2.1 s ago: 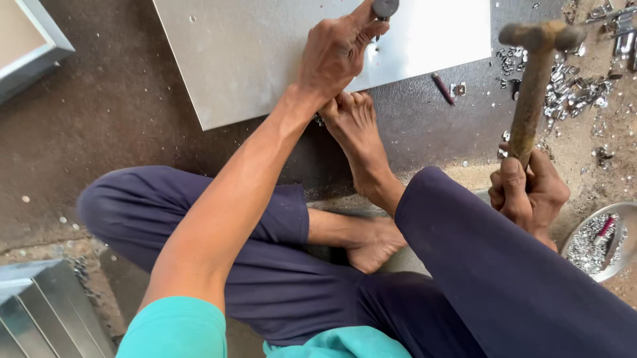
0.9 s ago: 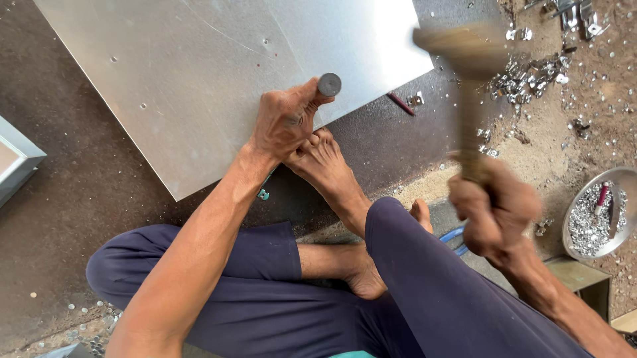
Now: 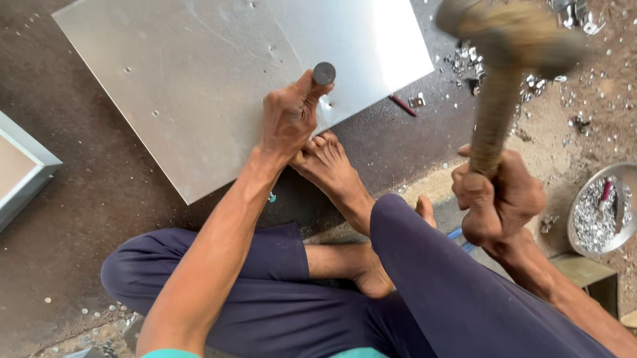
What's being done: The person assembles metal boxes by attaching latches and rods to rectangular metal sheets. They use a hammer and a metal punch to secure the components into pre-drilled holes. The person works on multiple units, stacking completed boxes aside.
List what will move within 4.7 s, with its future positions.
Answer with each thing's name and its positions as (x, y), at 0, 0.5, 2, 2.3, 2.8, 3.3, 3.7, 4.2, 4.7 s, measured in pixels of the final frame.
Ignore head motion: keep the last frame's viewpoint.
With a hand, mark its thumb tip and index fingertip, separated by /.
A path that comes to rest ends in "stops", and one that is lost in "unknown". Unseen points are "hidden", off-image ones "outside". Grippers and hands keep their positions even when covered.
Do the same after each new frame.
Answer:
wooden-handled hammer: (498, 104) (380, 163) (323, 191) (323, 191) (323, 191) (323, 191) (323, 191) (323, 191) (382, 195)
round-headed metal punch: (322, 83) (248, 119) (359, 319) (342, 304) (337, 287) (192, 193) (91, 129) (128, 170) (216, 88)
sheet-metal lid with punched holes: (244, 68) (244, 68) (244, 68) (244, 68) (244, 68) (244, 68) (249, 41) (271, 63) (268, 79)
left hand: (327, 87)/(325, 79) (262, 132)/(266, 126) (339, 338)/(322, 347) (330, 325)/(313, 332) (326, 305)/(311, 317) (177, 241)/(199, 248) (139, 136)/(106, 130) (173, 170)/(151, 179) (233, 80)/(230, 72)
right hand: (478, 177)/(469, 168) (351, 162)/(344, 141) (258, 124)/(283, 131) (256, 126)/(280, 134) (252, 127)/(279, 133) (361, 110)/(364, 93) (415, 33)/(408, 41) (413, 118)/(412, 109) (456, 210)/(456, 195)

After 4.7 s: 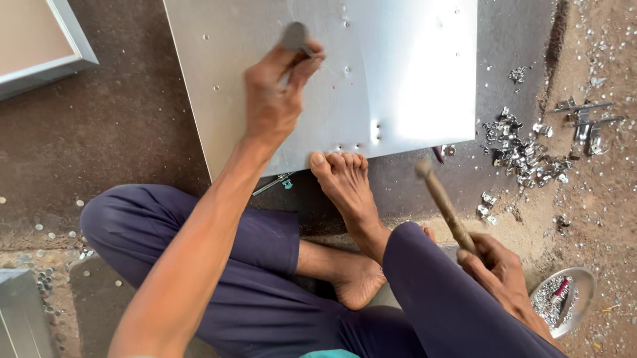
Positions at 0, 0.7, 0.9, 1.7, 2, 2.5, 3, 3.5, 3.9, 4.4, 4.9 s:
wooden-handled hammer: (448, 211) (399, 110) (403, 116) (486, 89) (465, 93) (502, 84) (502, 97) (435, 208) (456, 222) stops
round-headed metal punch: (293, 52) (326, 58) (316, 38) (341, 52) (337, 46) (371, 53) (375, 52) (315, 175) (321, 205) (327, 238) (327, 238)
sheet-metal lid with punched holes: (328, 70) (328, 70) (328, 70) (328, 70) (328, 70) (328, 70) (328, 70) (328, 70) (355, 61) (324, 39) (324, 39)
metal rod with hasp: (272, 183) (272, 183) (272, 183) (272, 183) (272, 183) (272, 183) (272, 183) (272, 183) (272, 183) (300, 179) (301, 183)
left hand: (315, 51)/(313, 42) (330, 60)/(334, 48) (323, 46)/(327, 36) (343, 58)/(346, 48) (342, 56)/(347, 50) (372, 53)/(373, 50) (368, 60)/(376, 55) (313, 173)/(317, 164) (291, 168)/(281, 145) (281, 210)/(279, 176) (268, 198)/(266, 170)
right hand: (457, 248)/(458, 234) (411, 167)/(406, 169) (408, 167)/(404, 171) (454, 160)/(444, 167) (442, 159)/(438, 166) (471, 166)/(463, 180) (480, 170)/(474, 180) (446, 240)/(451, 237) (437, 147)/(436, 126) (474, 164)/(475, 153) (484, 147)/(486, 149)

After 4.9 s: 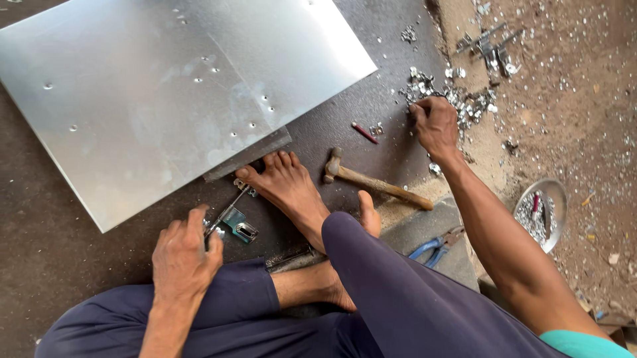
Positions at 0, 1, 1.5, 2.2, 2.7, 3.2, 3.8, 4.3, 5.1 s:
sheet-metal lid with punched holes: (184, 82) (184, 82) (184, 82) (184, 82) (184, 82) (184, 82) (184, 82) outside (177, 56)
small shiny latch catch: hidden (262, 165) (258, 168) (270, 171) (270, 168) (240, 112) (236, 109) (259, 61) hidden
metal rod with hasp: (228, 214) (190, 208) stops
left hand: (214, 236)/(201, 210) (261, 182)/(261, 170) (260, 189)/(258, 174) (260, 184)/(261, 170) (258, 181)/(260, 169) (224, 116)/(223, 113) (224, 115)/(221, 110) outside (228, 114)/(242, 116)
right hand: (414, 106)/(417, 106) (293, 176)/(292, 173) (289, 168)/(288, 160) (287, 163)/(282, 157) (284, 159)/(280, 155) (254, 105)/(254, 96) (250, 104)/(235, 81) (264, 72)/(255, 64) (290, 85)/(254, 92)

